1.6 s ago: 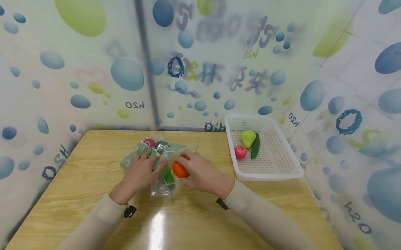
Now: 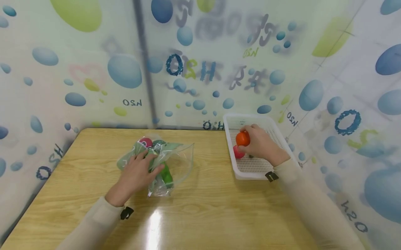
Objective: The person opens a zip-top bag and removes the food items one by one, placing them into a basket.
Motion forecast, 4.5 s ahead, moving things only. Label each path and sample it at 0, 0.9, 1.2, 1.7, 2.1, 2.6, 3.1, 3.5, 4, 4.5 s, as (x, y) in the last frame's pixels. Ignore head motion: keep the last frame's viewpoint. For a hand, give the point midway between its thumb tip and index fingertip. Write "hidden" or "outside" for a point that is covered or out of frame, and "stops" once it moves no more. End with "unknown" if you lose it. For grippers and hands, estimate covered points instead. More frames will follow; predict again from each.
orange persimmon: (243, 139) (265, 151) stops
long green pepper: (167, 175) (167, 175) (167, 175) (167, 175) (167, 175) (167, 175) (167, 175) (167, 171) (167, 169) (168, 164)
right hand: (236, 140) (259, 151) (261, 155) (254, 147) (234, 141) (199, 154) (166, 170) (165, 175) (163, 176) (163, 159)

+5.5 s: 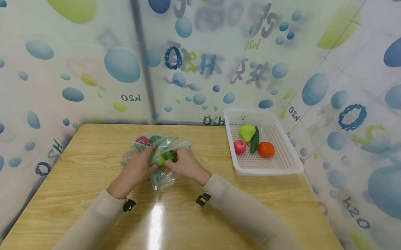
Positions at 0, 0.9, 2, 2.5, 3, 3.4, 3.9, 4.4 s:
long green pepper: (170, 156) (183, 157) (224, 138) (238, 124) (235, 129) (236, 136) stops
right hand: (163, 154) (184, 161) (226, 141) (238, 128) (235, 133) (233, 135) (231, 128) (218, 130)

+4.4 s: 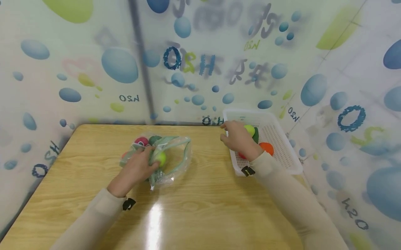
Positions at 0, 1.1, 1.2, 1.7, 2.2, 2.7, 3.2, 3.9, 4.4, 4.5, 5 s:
light green pear: (160, 159) (160, 159) (160, 159) (167, 161) (167, 161) (169, 162) (174, 162) (179, 162) (194, 156) (200, 153) (245, 144)
left hand: (154, 155) (156, 156) (156, 157) (158, 157) (158, 159) (158, 160) (158, 159) (158, 159) (157, 162) (157, 162) (151, 167)
right hand: (218, 131) (168, 160) (167, 158) (164, 164) (163, 166) (165, 164) (171, 161) (176, 161) (191, 156) (197, 153) (242, 144)

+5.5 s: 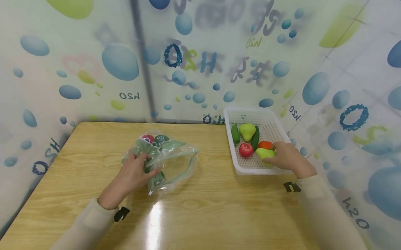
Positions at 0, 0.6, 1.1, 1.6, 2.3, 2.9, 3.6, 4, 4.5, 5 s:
dark green avocado: (159, 178) (159, 178) (159, 178) (159, 178) (159, 178) (159, 178) (170, 170) (171, 171) (173, 170) (179, 166)
left hand: (152, 165) (151, 165) (152, 165) (152, 165) (154, 164) (156, 162) (154, 161) (160, 163) (157, 162) (156, 160)
right hand: (264, 157) (268, 159) (262, 149) (238, 150) (186, 170) (169, 168) (162, 170) (160, 171) (164, 171) (171, 167)

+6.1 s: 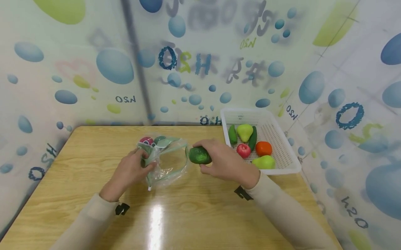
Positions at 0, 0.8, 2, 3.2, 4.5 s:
dark green avocado: (200, 156) (240, 147) (246, 165) stops
orange persimmon with green leaf cap: hidden hidden (154, 163) (154, 163) (162, 166)
left hand: (148, 162) (146, 163) (141, 163) (142, 166) (153, 155)
right hand: (194, 157) (235, 148) (230, 149) (159, 159) (156, 164)

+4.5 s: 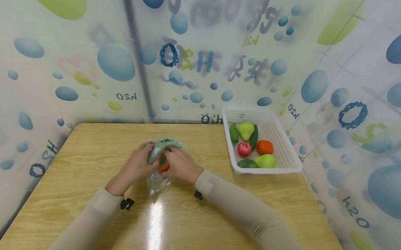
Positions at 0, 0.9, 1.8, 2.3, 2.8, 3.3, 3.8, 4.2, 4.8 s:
orange persimmon with green leaf cap: (163, 165) (168, 161) (183, 160) (210, 147) (236, 141) (238, 148) (240, 152) (240, 153) hidden
right hand: (157, 162) (164, 161) (177, 161) (205, 147) (231, 141) (234, 150) (234, 150) (234, 147) (205, 148)

